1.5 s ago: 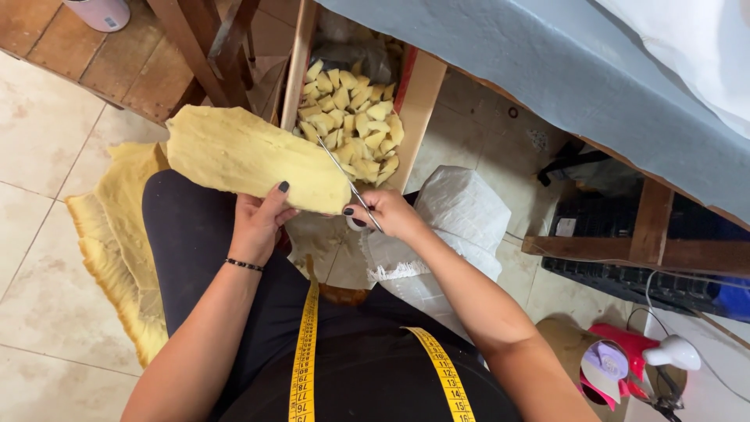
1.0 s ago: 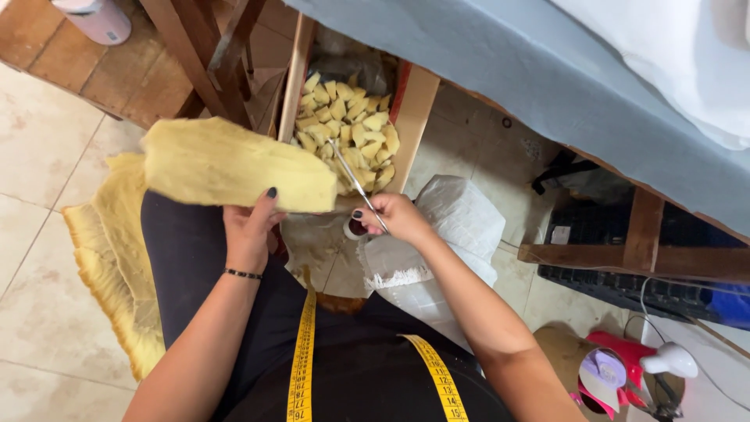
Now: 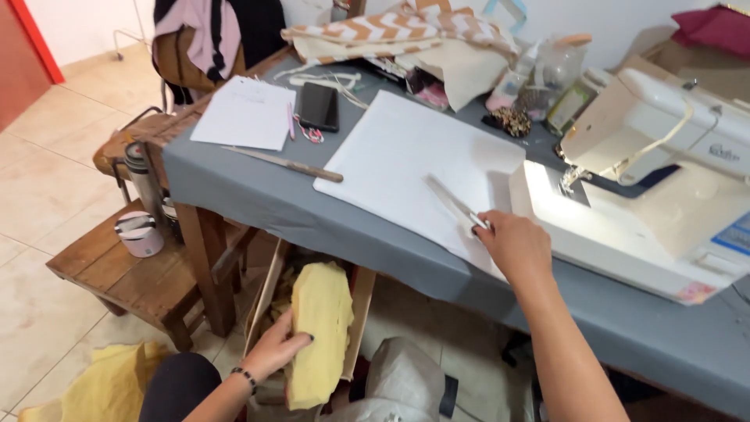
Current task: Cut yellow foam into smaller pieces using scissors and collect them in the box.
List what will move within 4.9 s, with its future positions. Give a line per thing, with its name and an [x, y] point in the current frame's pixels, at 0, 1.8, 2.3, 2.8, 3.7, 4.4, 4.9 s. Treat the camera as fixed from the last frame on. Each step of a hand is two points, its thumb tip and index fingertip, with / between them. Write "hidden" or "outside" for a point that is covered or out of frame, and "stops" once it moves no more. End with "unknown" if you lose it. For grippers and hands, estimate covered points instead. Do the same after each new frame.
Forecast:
oblong yellow foam slab: [320, 333] [322, 329] [322, 329] [322, 329] [322, 329] [329, 358] [246, 360]
silver metal scissors: [462, 207] [482, 247] [482, 247] [482, 247] [486, 244] [497, 257] [447, 398]
black smartphone: [319, 107] [352, 79] [334, 90] [327, 136] hidden hidden hidden
left hand: [311, 333]/[306, 301] [352, 107]/[331, 52] [344, 105]/[308, 45] [343, 132]/[309, 81] [304, 370]/[293, 359] [337, 366]/[311, 348] [263, 402]/[261, 358]
right hand: [480, 227]/[482, 221] [367, 375]/[379, 367] unknown

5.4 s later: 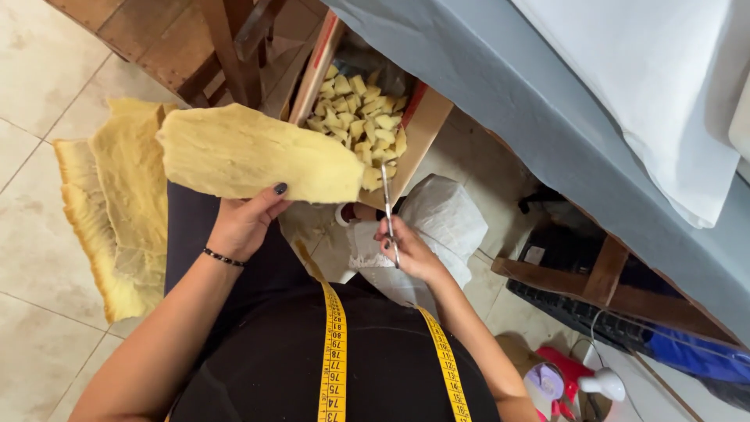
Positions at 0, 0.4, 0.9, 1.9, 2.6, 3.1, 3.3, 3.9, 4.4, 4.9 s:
oblong yellow foam slab: [258, 155] [265, 157] [258, 156] [276, 170] [260, 188] [261, 174] [260, 170] [250, 170] stops
silver metal scissors: [389, 216] [365, 203] [363, 196] [354, 200] [350, 199] [349, 194] [348, 192] [344, 190] [418, 213] [388, 201]
left hand: [286, 189]/[273, 170] [290, 190]/[279, 174] [279, 186]/[271, 179] [338, 229]/[328, 176] [339, 196]/[324, 141] [341, 200]/[329, 147] [341, 198]/[326, 146] [320, 201]/[310, 150] [385, 156]/[394, 146] [379, 152]/[376, 144]
right hand: [379, 245]/[379, 232] [358, 230]/[370, 227] [360, 220]/[360, 229] [346, 232]/[358, 233] [343, 229]/[356, 233] [340, 222]/[353, 228] [338, 222]/[349, 230] [338, 219]/[351, 223] [406, 228]/[402, 236] [385, 214]/[376, 226]

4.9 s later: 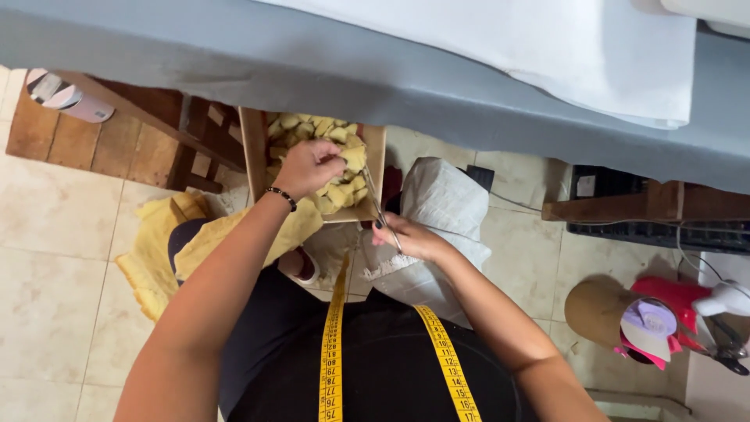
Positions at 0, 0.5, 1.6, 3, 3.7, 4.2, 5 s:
oblong yellow foam slab: [240, 238] [240, 238] [257, 248] [252, 255] [261, 250] [252, 252] [261, 246]
silver metal scissors: [379, 209] [359, 197] [352, 238] [364, 241] [349, 234] [362, 239] [348, 241]
small yellow foam chunk: [353, 157] [344, 180] hidden hidden hidden hidden hidden
left hand: [349, 167]/[345, 159] [352, 183]/[350, 183] [299, 260]/[282, 203] [285, 263]/[287, 215] [290, 262]/[296, 218] [291, 272]/[294, 218] [296, 268]/[301, 220]
right hand: [376, 225]/[377, 237] [354, 214]/[366, 234] [355, 281]/[374, 264] [361, 270]/[378, 252] [349, 258]/[369, 259] [362, 273]/[374, 258] [343, 267]/[359, 268]

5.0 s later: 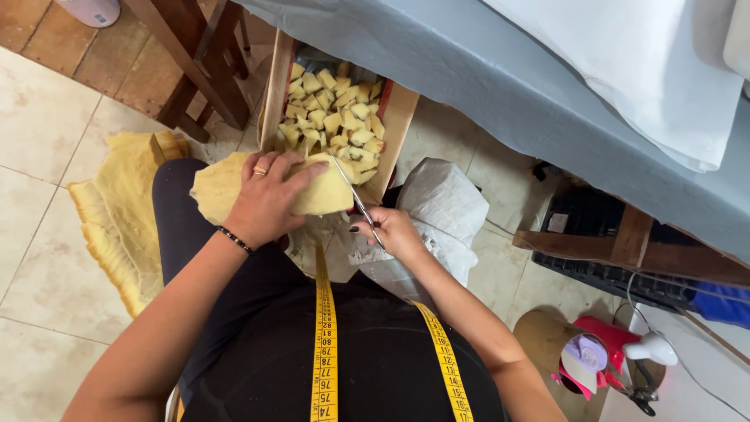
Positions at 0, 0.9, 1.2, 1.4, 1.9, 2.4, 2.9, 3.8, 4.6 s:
oblong yellow foam slab: [272, 185] [269, 180] [259, 181] [268, 193] [266, 199] [266, 198] [256, 199] [261, 210] [261, 210]
silver metal scissors: [359, 203] [381, 177] [361, 208] [353, 200] [352, 201] [352, 200] [347, 202] [337, 177] [369, 176]
left hand: [301, 217]/[321, 168] [301, 204]/[320, 151] [297, 196]/[311, 142] [308, 201]/[327, 160] [307, 211]/[324, 171] [308, 214]/[324, 172] [332, 168]/[335, 153] [317, 156]/[315, 141] [292, 157]/[287, 141]
right hand: [348, 227]/[362, 232] [373, 203]/[377, 213] [357, 234]/[361, 231] [344, 229]/[351, 223] [343, 226]/[350, 227] [342, 223]/[352, 231] [341, 226]/[357, 233] [330, 192]/[339, 208] [365, 193]/[364, 212]

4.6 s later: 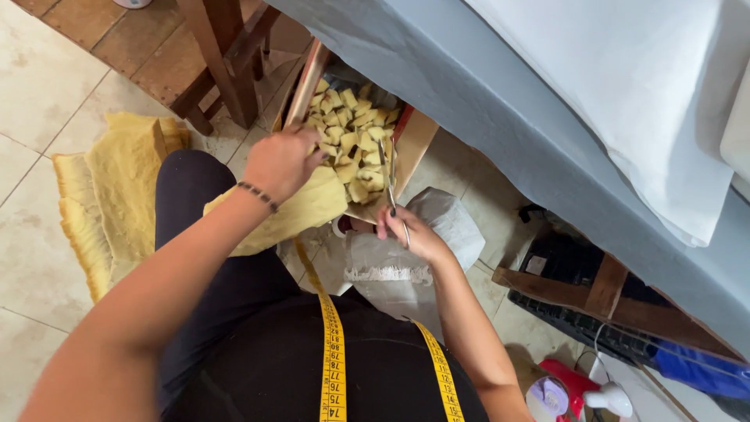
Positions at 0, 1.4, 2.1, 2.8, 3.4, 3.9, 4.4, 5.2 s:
oblong yellow foam slab: [281, 211] [301, 204] [290, 208] [281, 206] [288, 224] [284, 223] [294, 227] [295, 222]
silver metal scissors: [390, 193] [393, 193] [368, 231] [373, 217] [368, 227] [365, 216] [366, 229] [360, 232]
left hand: [320, 162]/[317, 147] [364, 257]/[361, 185] [339, 215]/[334, 191] [334, 198]/[323, 175] [338, 200]/[323, 187] [334, 194]/[311, 189] [335, 208]/[332, 193] [336, 206]/[335, 198]
right hand: [386, 209]/[378, 226] [369, 236]/[370, 212] [365, 257]/[375, 248] [374, 243]/[377, 248] [358, 251]/[379, 244] [359, 243]/[368, 250] [360, 262]/[366, 248] [350, 255]/[362, 259]

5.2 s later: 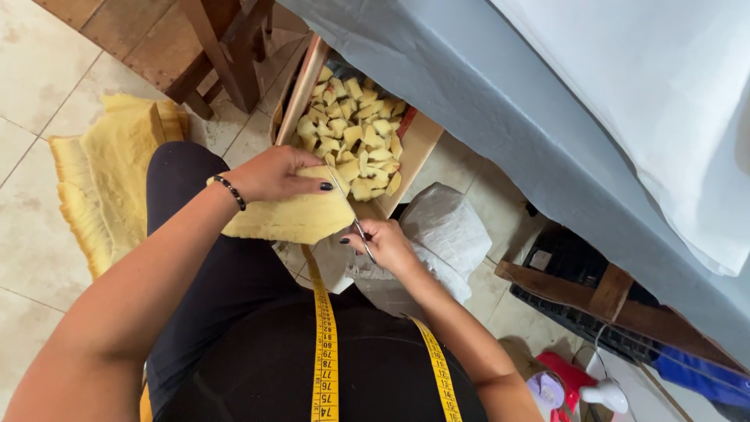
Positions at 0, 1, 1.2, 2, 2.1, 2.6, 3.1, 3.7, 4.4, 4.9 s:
oblong yellow foam slab: [285, 206] [264, 197] [273, 207] [282, 219] [279, 221] [277, 200] [277, 211] [268, 206] [316, 177] [325, 171]
silver metal scissors: [354, 218] [359, 201] [366, 220] [352, 218] [350, 218] [342, 197] [335, 204] [329, 197] [381, 207] [406, 206]
left hand: [327, 190]/[328, 182] [317, 181]/[304, 168] [320, 185]/[309, 160] [326, 178]/[316, 165] [325, 185]/[318, 170] [315, 162]/[303, 158] [317, 179]/[313, 167] [311, 172]/[298, 163] [300, 111]/[297, 120] [357, 225]/[355, 202]
right hand: [342, 242]/[355, 246] [358, 223]/[361, 236] [363, 258]/[364, 245] [339, 241]/[355, 246] [339, 242]/[353, 241] [334, 222]/[345, 230] [331, 229]/[340, 229] [327, 218]/[343, 230] [359, 241]/[360, 211] [364, 225]/[376, 229]

